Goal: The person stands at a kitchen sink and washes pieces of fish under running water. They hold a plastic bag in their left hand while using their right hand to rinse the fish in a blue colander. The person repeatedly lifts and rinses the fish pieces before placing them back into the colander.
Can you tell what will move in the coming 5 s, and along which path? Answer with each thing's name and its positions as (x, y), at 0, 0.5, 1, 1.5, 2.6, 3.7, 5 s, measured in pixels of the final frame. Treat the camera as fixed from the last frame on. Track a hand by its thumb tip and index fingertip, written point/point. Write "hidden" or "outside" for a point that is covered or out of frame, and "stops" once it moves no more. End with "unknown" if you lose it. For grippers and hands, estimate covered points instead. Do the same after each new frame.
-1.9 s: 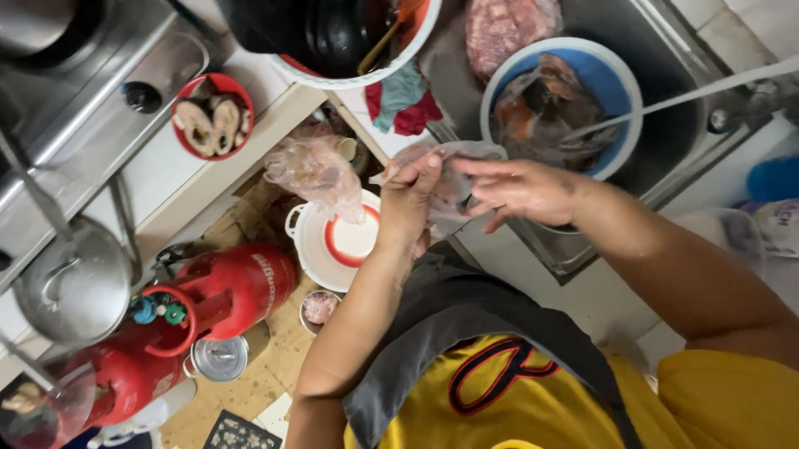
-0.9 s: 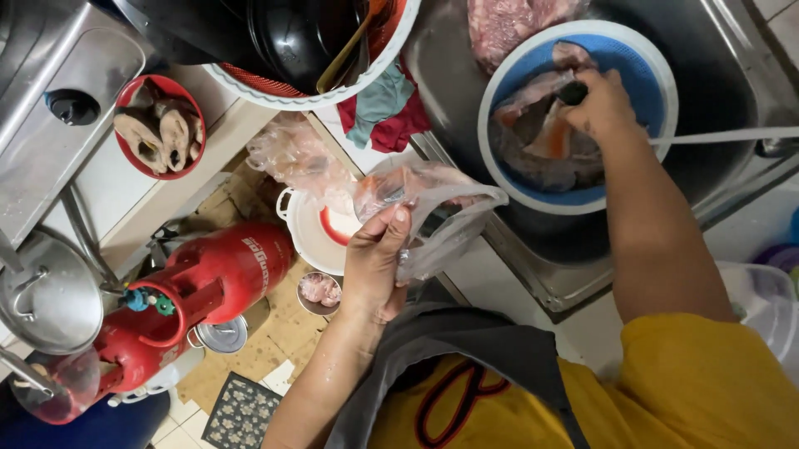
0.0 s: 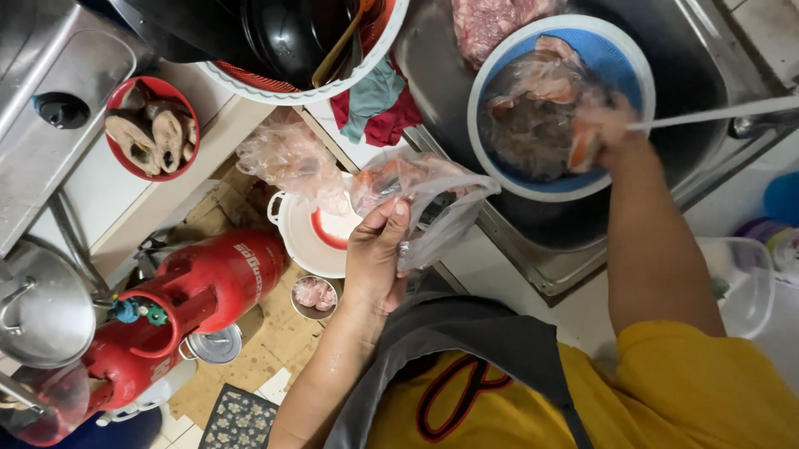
clear plastic bag: (427, 205) (427, 213) (424, 216) (421, 217) (418, 257) (427, 190) (432, 185)
orange-fleshed fish piece: (587, 140) (638, 92) (636, 131) (680, 100) (501, 203) (425, 208) (432, 209)
left hand: (405, 199)/(413, 197) (408, 205)/(415, 197) (409, 209)/(417, 201) (410, 211)/(416, 201) (421, 220)/(425, 210) (399, 187)/(405, 178) (413, 188)/(419, 182)
right hand: (577, 122)/(593, 94) (689, 71)/(620, 78) (690, 99)/(646, 94) (718, 67)/(658, 70) (500, 212)/(512, 191) (522, 99)/(534, 53) (551, 101)/(546, 78)

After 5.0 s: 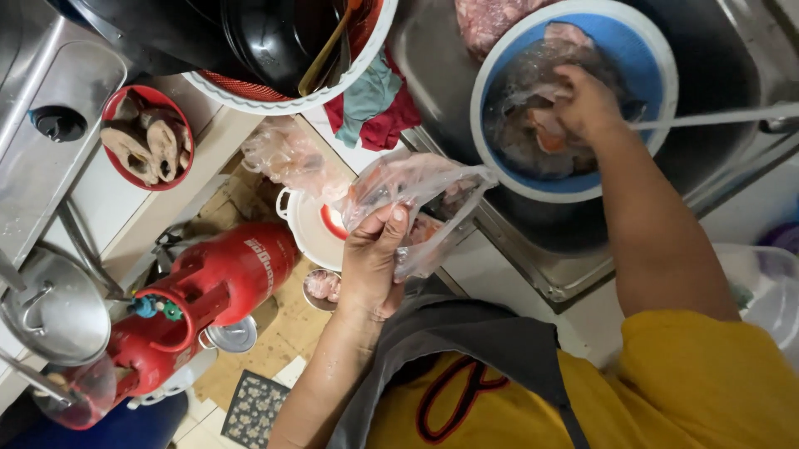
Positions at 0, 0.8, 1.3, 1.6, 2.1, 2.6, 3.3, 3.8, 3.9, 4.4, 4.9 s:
clear plastic bag: (422, 207) (411, 222) (410, 221) (412, 221) (410, 225) (402, 242) (375, 240) (394, 233) (390, 244) (398, 215) (404, 208)
pale white fish piece: (547, 115) (587, 115) (600, 117) (522, 153) (610, 104) (643, 121) (444, 255) (402, 254) (394, 256) (401, 227) (406, 216)
crumpled wet plastic wrap: (549, 112) (548, 116) (548, 116) (548, 116) (548, 116) (548, 116) (548, 116) (548, 116) (548, 116) (566, 104) (558, 99)
left hand: (401, 211)/(408, 203) (393, 211)/(402, 210) (395, 215)/(404, 205) (397, 211)/(406, 208) (400, 216)/(409, 211) (403, 234)/(413, 225) (410, 226)/(417, 219) (379, 212)/(382, 204) (365, 214)/(368, 202) (369, 208)/(372, 195) (378, 198)/(383, 190)
right hand: (558, 100)/(552, 74) (614, 110)/(624, 84) (595, 101)/(606, 98) (525, 154)/(540, 152) (627, 100)/(621, 101) (640, 103)/(667, 96) (426, 239)/(425, 209) (392, 282)/(385, 226) (441, 225)/(429, 212) (515, 103)/(504, 73) (479, 118)/(489, 104)

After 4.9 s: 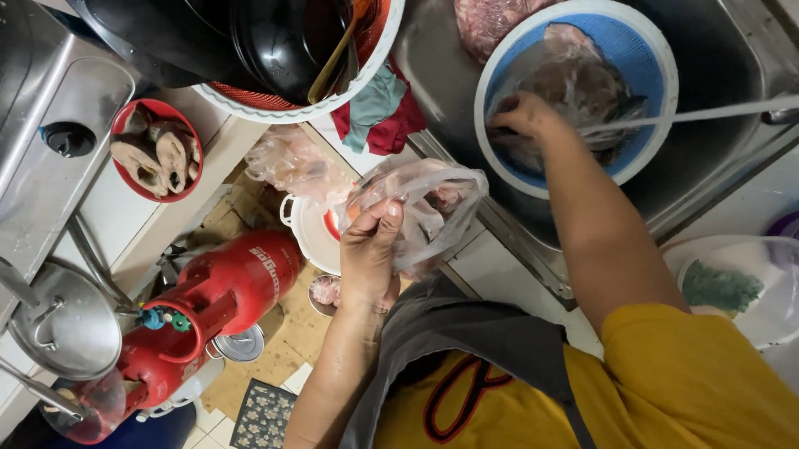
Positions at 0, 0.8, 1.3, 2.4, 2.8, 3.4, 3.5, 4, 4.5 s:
clear plastic bag: (422, 215) (423, 203) (425, 202) (418, 227) (420, 250) (426, 272) (425, 270) (419, 266) (419, 239)
pink fish piece with dark skin and fin: (567, 37) (571, 39) (599, 32) (640, 98) (679, 90) (525, 201) (525, 189) (436, 214) (440, 200)
crumpled wet plastic wrap: (564, 100) (560, 116) (560, 116) (560, 116) (560, 116) (560, 116) (560, 116) (560, 116) (554, 121)
left hand: (397, 205)/(400, 197) (396, 205)/(397, 194) (400, 202)/(402, 191) (404, 216)/(410, 206) (411, 216)/(418, 209) (430, 218)/(434, 206) (425, 213)/(431, 201) (402, 205)/(403, 198) (373, 192)/(378, 187)
right hand: (486, 121)/(495, 107) (572, 42)/(590, 28) (602, 31)/(598, 30) (653, 72)/(630, 107) (752, 65)/(699, 48) (529, 189)/(552, 170) (511, 182)/(539, 164) (404, 238)/(399, 225) (587, 115)/(604, 100)

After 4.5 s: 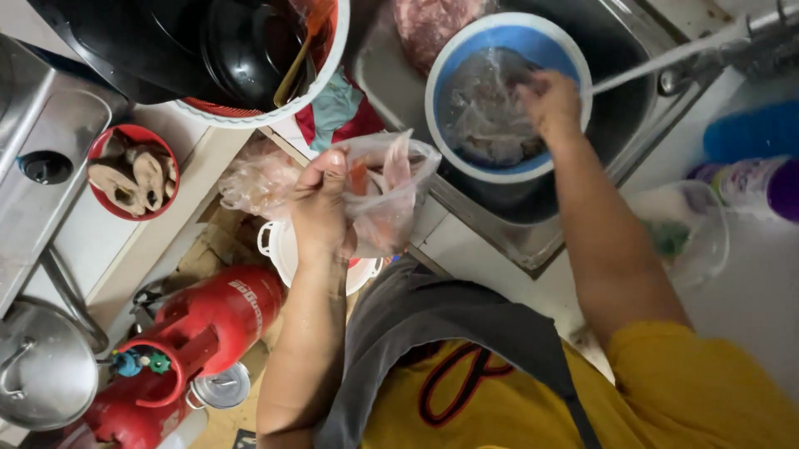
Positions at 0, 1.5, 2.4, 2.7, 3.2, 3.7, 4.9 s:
clear plastic bag: (381, 197) (384, 181) (374, 207) (372, 224) (379, 212) (375, 196) (376, 213)
pink fish piece with dark skin and fin: (397, 168) (410, 161) (403, 177) (400, 192) (406, 179) (401, 173) (402, 188)
dark gray fish piece: hidden (506, 67) (609, 59) (570, 85) hidden hidden hidden
crumpled wet plastic wrap: (492, 110) (488, 109) (498, 115) (498, 115) (498, 115) (490, 109) (498, 133)
left hand: (336, 156)/(341, 155) (351, 173)/(353, 167) (350, 187)/(356, 183) (348, 192)/(361, 188) (348, 177)/(350, 179) (345, 183)/(349, 183) (348, 178)/(357, 177)
right hand: (514, 96)/(527, 84) (500, 83)/(510, 71) (595, 74)/(616, 54) (553, 78)/(572, 79) (449, 123)/(440, 94) (526, 118)/(531, 107) (430, 165)/(437, 138)

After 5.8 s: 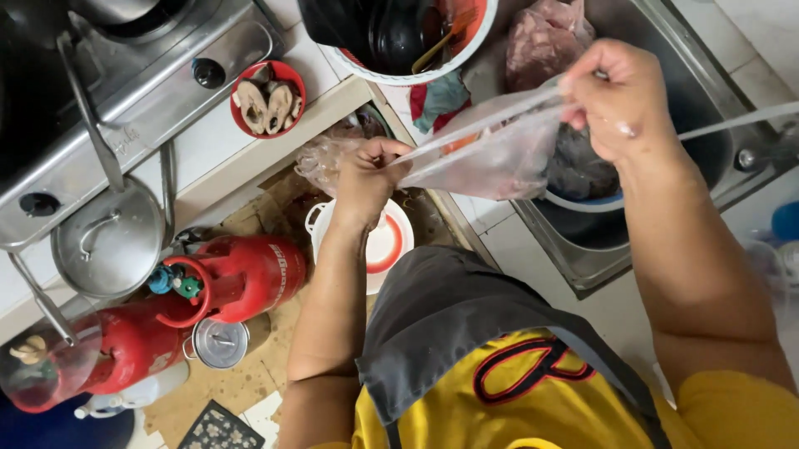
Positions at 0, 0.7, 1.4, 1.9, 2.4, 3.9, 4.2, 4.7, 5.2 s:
clear plastic bag: (493, 150) (525, 148) (561, 125) (492, 139) (490, 172) (486, 206) (490, 194) (487, 183) (478, 183)
left hand: (411, 162)/(412, 153) (510, 158)/(520, 142) (654, 72)/(664, 50) (598, 162)/(599, 167) (507, 183)/(507, 156) (534, 134)/(534, 131) (488, 162)/(497, 158) (492, 177)/(496, 178) (475, 148)/(473, 137)
right hand: (563, 82)/(567, 87) (581, 73)/(577, 74) (561, 131)/(565, 107) (517, 159)/(518, 163) (482, 149)/(477, 148) (454, 180)/(470, 173) (484, 163)/(492, 159) (480, 157)/(482, 153) (478, 164)/(483, 154)

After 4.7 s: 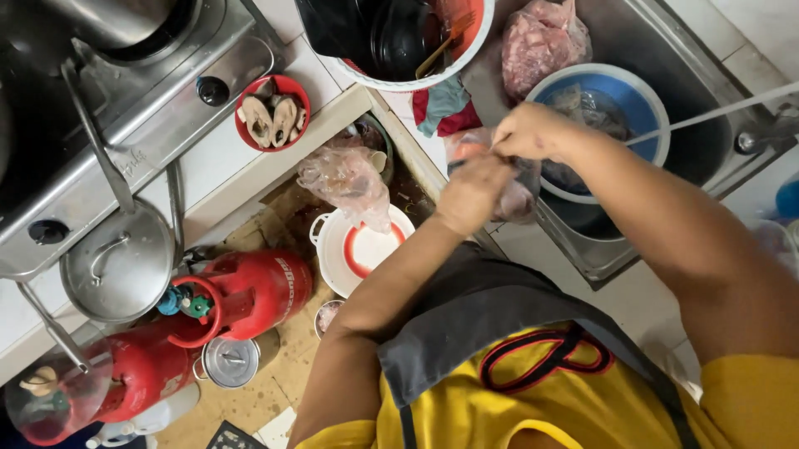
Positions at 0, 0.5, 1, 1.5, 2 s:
clear plastic bag: (502, 181) (493, 181) (494, 176) (495, 176) (487, 171)
left hand: (507, 174)/(511, 175) (487, 147)/(485, 136) (492, 141)/(486, 148) (493, 148)/(490, 142) (483, 149)/(484, 143)
right hand: (492, 155)/(493, 152) (491, 162)/(495, 153) (494, 154)/(495, 146) (516, 146)/(496, 144) (498, 169)/(506, 134)

